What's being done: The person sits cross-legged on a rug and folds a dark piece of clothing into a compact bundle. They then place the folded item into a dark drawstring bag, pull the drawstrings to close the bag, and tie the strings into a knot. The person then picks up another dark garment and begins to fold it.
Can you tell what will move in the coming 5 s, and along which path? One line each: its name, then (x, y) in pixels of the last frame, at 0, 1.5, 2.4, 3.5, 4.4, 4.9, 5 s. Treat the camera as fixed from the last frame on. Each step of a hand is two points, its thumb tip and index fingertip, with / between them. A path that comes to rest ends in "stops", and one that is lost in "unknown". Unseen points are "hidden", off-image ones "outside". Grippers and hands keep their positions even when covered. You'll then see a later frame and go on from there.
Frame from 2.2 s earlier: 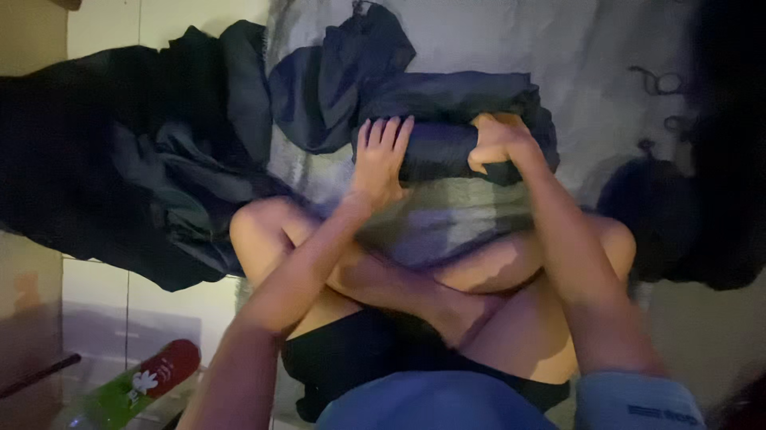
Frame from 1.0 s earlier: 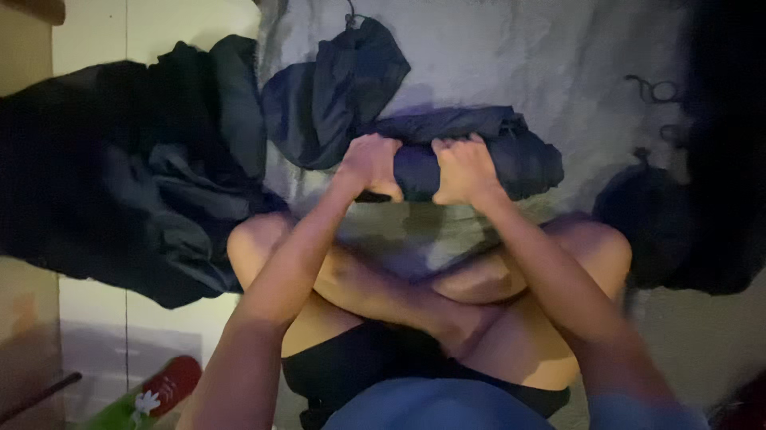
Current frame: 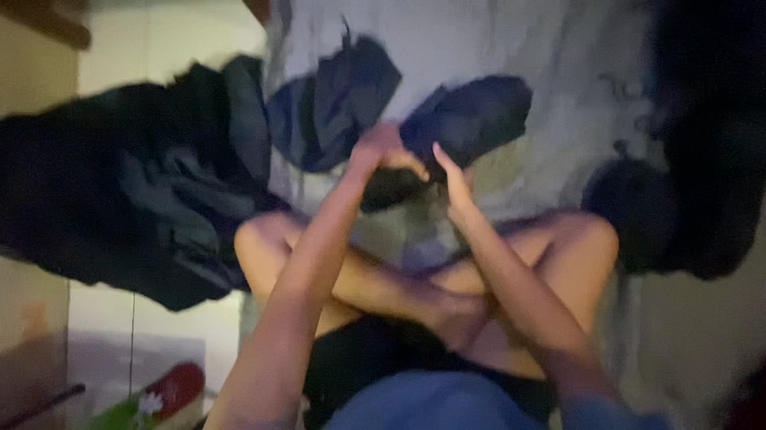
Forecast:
rolled dark navy garment: (449, 131) (497, 113) (454, 149) (428, 206) (434, 197) (436, 172) (437, 161)
dark navy drawstring bag: (332, 104) (332, 104) (334, 34) (372, 76) (426, 73) (445, 75) (451, 60)
left hand: (433, 158)/(405, 145) (367, 118)/(371, 121) outside (397, 149)/(426, 120) (400, 127)/(395, 120) (436, 252)/(413, 143) (432, 227)/(410, 138)
right hand: (415, 129)/(451, 151) (453, 127)/(485, 39) (421, 177)/(412, 97) (399, 155)/(432, 95) (428, 136)/(444, 115) (439, 108)/(461, 111) (439, 100)/(477, 101)

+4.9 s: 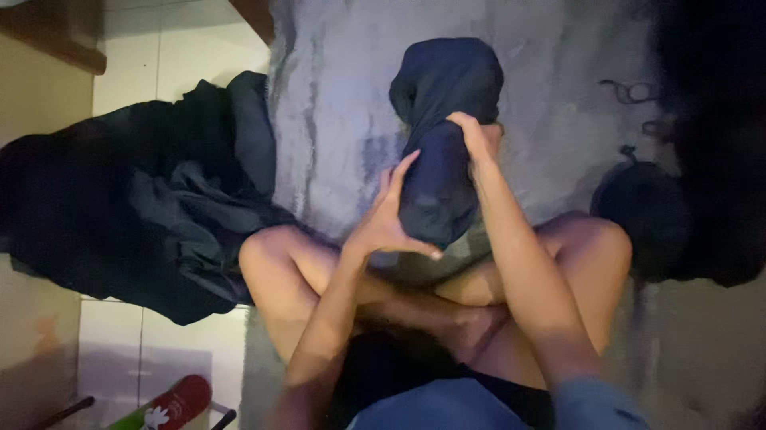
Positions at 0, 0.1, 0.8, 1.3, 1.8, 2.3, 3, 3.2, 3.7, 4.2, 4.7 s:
rolled dark navy garment: (440, 177) (441, 166) (433, 147) (415, 160) (419, 170) (426, 159) (431, 149) (439, 156) (434, 179) (435, 183) (429, 169)
dark navy drawstring bag: (448, 81) (453, 66) (429, 48) (410, 52) (417, 61) (405, 67) (435, 43) (441, 55) (438, 72) (441, 80) (427, 70)
left hand: (441, 256)/(416, 148) (437, 232)/(413, 142) (410, 157)/(398, 118) (400, 145)/(389, 121) (406, 147)/(414, 135) (473, 218)/(439, 133) (419, 172)/(389, 133) (432, 182)/(398, 118) (430, 159)/(402, 162) (408, 165)/(397, 168) (401, 191)/(393, 149)
right hand: (443, 114)/(465, 116) (442, 106)/(481, 106) (448, 133)/(467, 101) (415, 175)/(407, 128) (414, 175)/(417, 145) (448, 113)/(445, 101) (471, 89)/(470, 93) (477, 108)/(476, 117) (451, 151)/(477, 151) (465, 179)/(476, 162) (447, 183)/(465, 143)

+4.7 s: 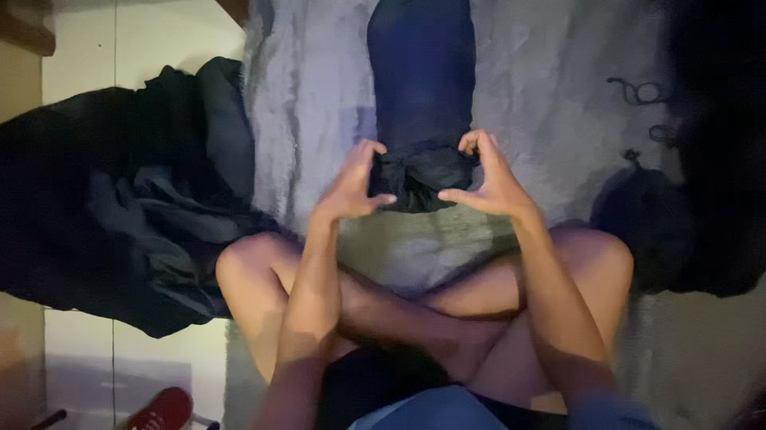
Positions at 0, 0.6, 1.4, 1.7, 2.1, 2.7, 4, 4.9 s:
rolled dark navy garment: (423, 179) (434, 175) (446, 162) (431, 169) (426, 150) (432, 160) hidden hidden
dark navy drawstring bag: (423, 69) (433, 75) (437, 76) (429, 82) (435, 70) (437, 80) (440, 76) (422, 76)
left hand: (392, 201)/(383, 155) (401, 152)/(396, 168) (408, 149)/(404, 156) (396, 188)/(390, 152) (388, 146)/(380, 161) (414, 158)/(395, 165) (452, 182)/(476, 129) (422, 131)/(428, 97)
right hand: (442, 194)/(463, 152) (467, 147)/(488, 154) (468, 141)/(496, 143) (446, 173)/(479, 141) (452, 146)/(475, 156) (452, 151)/(464, 159) (461, 177)/(471, 154) (397, 276)/(427, 278)

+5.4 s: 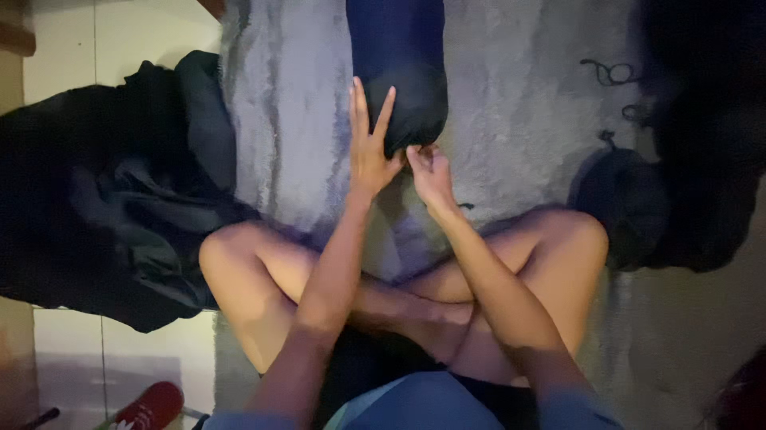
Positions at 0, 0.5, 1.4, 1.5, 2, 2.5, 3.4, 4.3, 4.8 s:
dark navy drawstring bag: (399, 67) (379, 67) (388, 72) (388, 73) (412, 72) (394, 74) (415, 65) (415, 73) (411, 71)
left hand: (415, 137)/(391, 91) (369, 113)/(346, 89) (325, 138)/(332, 108) (337, 145)/(332, 110) (371, 155)/(365, 110) (400, 171)/(389, 126) (465, 64)/(426, 9) (428, 153)/(419, 175) (420, 145)/(424, 156)
right hand: (412, 148)/(413, 151) (401, 164)/(411, 189) (389, 182)/(392, 210) (393, 182)/(395, 208) (397, 156)/(405, 174) (417, 153)/(416, 156) (399, 170)/(403, 191) (419, 165)/(414, 180) (409, 179)/(405, 187)

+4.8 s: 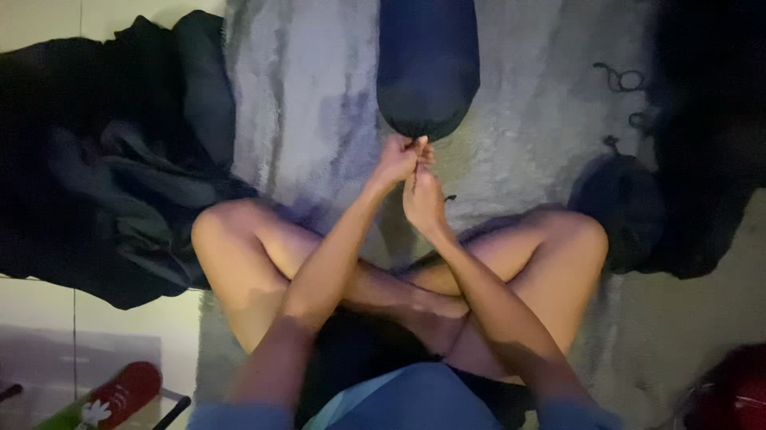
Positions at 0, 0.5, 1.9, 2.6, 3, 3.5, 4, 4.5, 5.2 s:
dark navy drawstring bag: (427, 60) (418, 49) (429, 59) (429, 61) (431, 60) (428, 55) (428, 49) (429, 48) (418, 43)
left hand: (428, 137)/(430, 148) (407, 112)/(411, 120) (421, 185)/(421, 179) (418, 161)/(416, 149) (424, 165)/(427, 156) (421, 160)/(418, 159) (418, 163)/(417, 164) (416, 148)/(419, 164) (400, 113)/(411, 121)
right hand: (417, 170)/(412, 178) (405, 168)/(401, 180) (423, 177)/(419, 177) (466, 220)/(468, 231) (445, 145)/(445, 146) (424, 155)/(419, 177) (417, 171)/(414, 176) (410, 181)/(410, 187) (401, 196)/(402, 187)

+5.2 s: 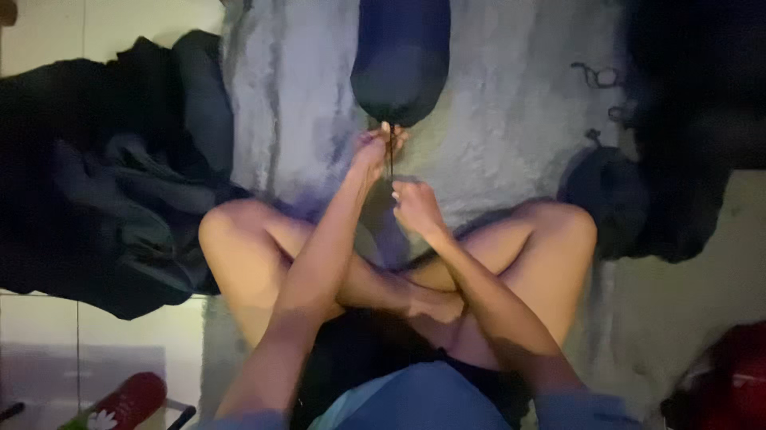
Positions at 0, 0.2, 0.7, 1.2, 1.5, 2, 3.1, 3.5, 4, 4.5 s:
left hand: (388, 121)/(399, 128) (397, 122)/(406, 133) (406, 131)/(407, 136) (401, 123)/(404, 136) (398, 123)/(402, 136) (400, 124)/(404, 131) (394, 134)/(394, 132) (395, 133)/(398, 137) (404, 141)/(399, 142) (398, 143)/(396, 144)
right hand: (392, 200)/(394, 192) (397, 192)/(400, 190) (398, 134)/(402, 133) (397, 135)/(397, 157) (396, 145)/(392, 163) (398, 149)/(394, 168) (393, 146)/(392, 167) (417, 155)/(425, 159) (439, 101)/(430, 100) (397, 133)/(393, 128)

